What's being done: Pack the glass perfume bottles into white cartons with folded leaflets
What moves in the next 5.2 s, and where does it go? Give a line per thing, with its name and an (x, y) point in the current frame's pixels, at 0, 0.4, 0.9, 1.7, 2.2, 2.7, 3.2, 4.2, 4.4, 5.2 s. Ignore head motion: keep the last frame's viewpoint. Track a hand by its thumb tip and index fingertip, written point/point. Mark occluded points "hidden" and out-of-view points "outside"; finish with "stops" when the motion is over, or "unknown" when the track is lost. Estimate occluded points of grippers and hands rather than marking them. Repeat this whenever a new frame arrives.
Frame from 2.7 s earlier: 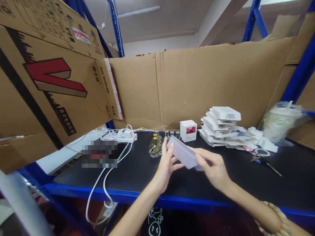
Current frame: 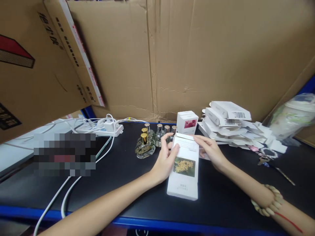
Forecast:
white folded paper leaflet insert: (204, 154) (204, 154) (204, 154) (204, 154) (204, 154) (204, 154) (204, 154) (212, 133) (226, 131) (220, 143)
white carton with yellow flower picture: (184, 167) (185, 172) (185, 173) (186, 173) (183, 171) (196, 157) (173, 137) (179, 150) (181, 146) (184, 152)
left hand: (180, 143)/(173, 135) (181, 146)/(179, 140) (179, 147)/(179, 136) (180, 147)/(181, 139) (176, 142)/(179, 141) (180, 156)/(184, 136) (171, 140)/(166, 136) (178, 148)/(177, 138) (181, 153)/(178, 141) (186, 159)/(189, 146)
right hand: (191, 138)/(185, 140) (191, 142)/(185, 141) (192, 142)/(185, 142) (188, 145)/(181, 146) (187, 147)/(178, 142) (193, 135)/(186, 141) (199, 137)/(196, 132) (203, 134)/(216, 111) (230, 125)/(212, 114) (230, 128)/(207, 117)

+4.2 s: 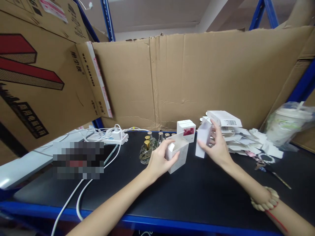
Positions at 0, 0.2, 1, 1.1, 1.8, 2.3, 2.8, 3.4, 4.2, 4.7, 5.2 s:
white folded paper leaflet insert: (203, 138) (214, 136) (207, 145) (209, 146) (206, 146) (205, 143) (189, 140) (183, 138) hidden hidden hidden
white carton with yellow flower picture: (178, 154) (179, 151) (182, 156) (183, 156) (180, 153) (189, 156) (185, 150) (183, 155) (188, 146) (187, 145) (210, 138)
round glass perfume bottle with gold cap: (147, 155) (147, 155) (147, 155) (147, 155) (147, 155) (147, 155) (147, 155) (147, 155) (147, 155) (150, 146) (157, 145)
left hand: (177, 152)/(175, 144) (179, 158)/(177, 147) (184, 163)/(186, 150) (183, 162)/(186, 150) (183, 161)/(182, 151) (188, 167)/(192, 161) (185, 162)/(183, 147) (179, 156)/(183, 146) (159, 148)/(152, 127) (154, 148)/(150, 129) (159, 136)/(157, 126)
right hand: (198, 139)/(208, 120) (218, 131)/(205, 122) (215, 133)/(200, 125) (219, 131)/(197, 128) (215, 133)/(199, 125) (209, 134)/(209, 123) (187, 151)/(194, 128) (189, 148)/(188, 143) (190, 147)/(193, 140) (190, 148)/(191, 139) (212, 130)/(200, 128)

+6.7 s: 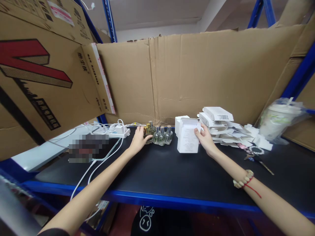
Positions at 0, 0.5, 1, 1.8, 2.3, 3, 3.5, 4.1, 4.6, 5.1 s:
white carton with yellow flower picture: (188, 137) (184, 142) (185, 144) (183, 144) (183, 145) (184, 143) (183, 140) stops
round glass perfume bottle with gold cap: (147, 134) (146, 129) (191, 125) (191, 125) (191, 126) hidden hidden hidden hidden hidden
left hand: (150, 134)/(147, 130) (149, 130)/(146, 124) (188, 129)/(188, 119) (187, 129)/(188, 118) (187, 129)/(189, 118) (184, 137)/(184, 131) (179, 136)/(176, 126) (177, 135)/(179, 132) (178, 140)/(176, 130) (182, 146)/(175, 133)
right hand: (193, 127)/(194, 122) (188, 132)/(187, 132) (187, 132)/(186, 134) (189, 131)/(186, 136) (189, 130)/(181, 133) (189, 128)/(181, 130) (189, 134)/(189, 126) (185, 136)/(185, 133) (186, 137)/(189, 131) (181, 141)/(185, 131)

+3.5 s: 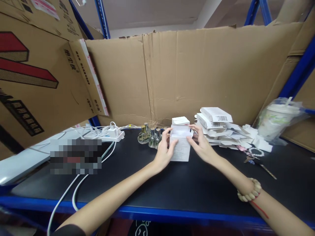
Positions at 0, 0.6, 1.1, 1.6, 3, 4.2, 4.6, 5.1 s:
left hand: (176, 140)/(173, 129) (173, 139)/(176, 136) (176, 144)/(173, 133) (180, 151)/(172, 137) (170, 141)/(167, 133) (171, 143)/(172, 139) (172, 145)/(170, 135) (175, 145)/(171, 129)
right hand: (186, 137)/(186, 129) (182, 140)/(183, 137) (183, 141)/(187, 135) (179, 146)/(182, 134) (181, 145)/(182, 138) (182, 143)/(185, 135) (181, 142)/(183, 133) (188, 134)/(182, 129)

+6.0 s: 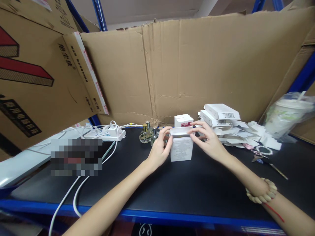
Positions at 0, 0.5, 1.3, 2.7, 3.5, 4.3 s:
left hand: (172, 138)/(174, 130) (180, 148)/(179, 137) (185, 155)/(177, 135) (174, 139)/(182, 136) (174, 140)/(177, 135) (183, 147)/(173, 132)
right hand: (191, 135)/(187, 135) (184, 146)/(181, 134) (186, 143)/(184, 137) (187, 131)/(185, 123) (188, 128)/(181, 130) (181, 140)/(178, 135)

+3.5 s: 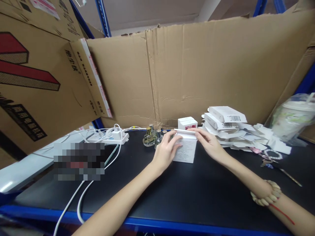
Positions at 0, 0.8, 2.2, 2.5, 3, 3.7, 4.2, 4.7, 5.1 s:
white carton with yellow flower picture: (185, 147) (186, 146) (178, 139) (160, 125) (167, 126) (159, 137) (176, 150) (181, 145) (181, 147)
left hand: (179, 143)/(181, 138) (188, 151)/(177, 135) (183, 143)/(179, 134) (161, 123)/(165, 122) (160, 122)/(170, 124) (161, 130)/(169, 128) (191, 155)/(169, 139) (176, 143)/(177, 135) (178, 144)/(179, 136)
right hand: (194, 132)/(186, 133) (187, 144)/(183, 138) (179, 134)/(172, 126) (169, 139)/(170, 125) (175, 144)/(172, 128) (181, 153)/(172, 151) (175, 153)/(173, 146) (186, 143)/(191, 132) (186, 142)/(181, 138)

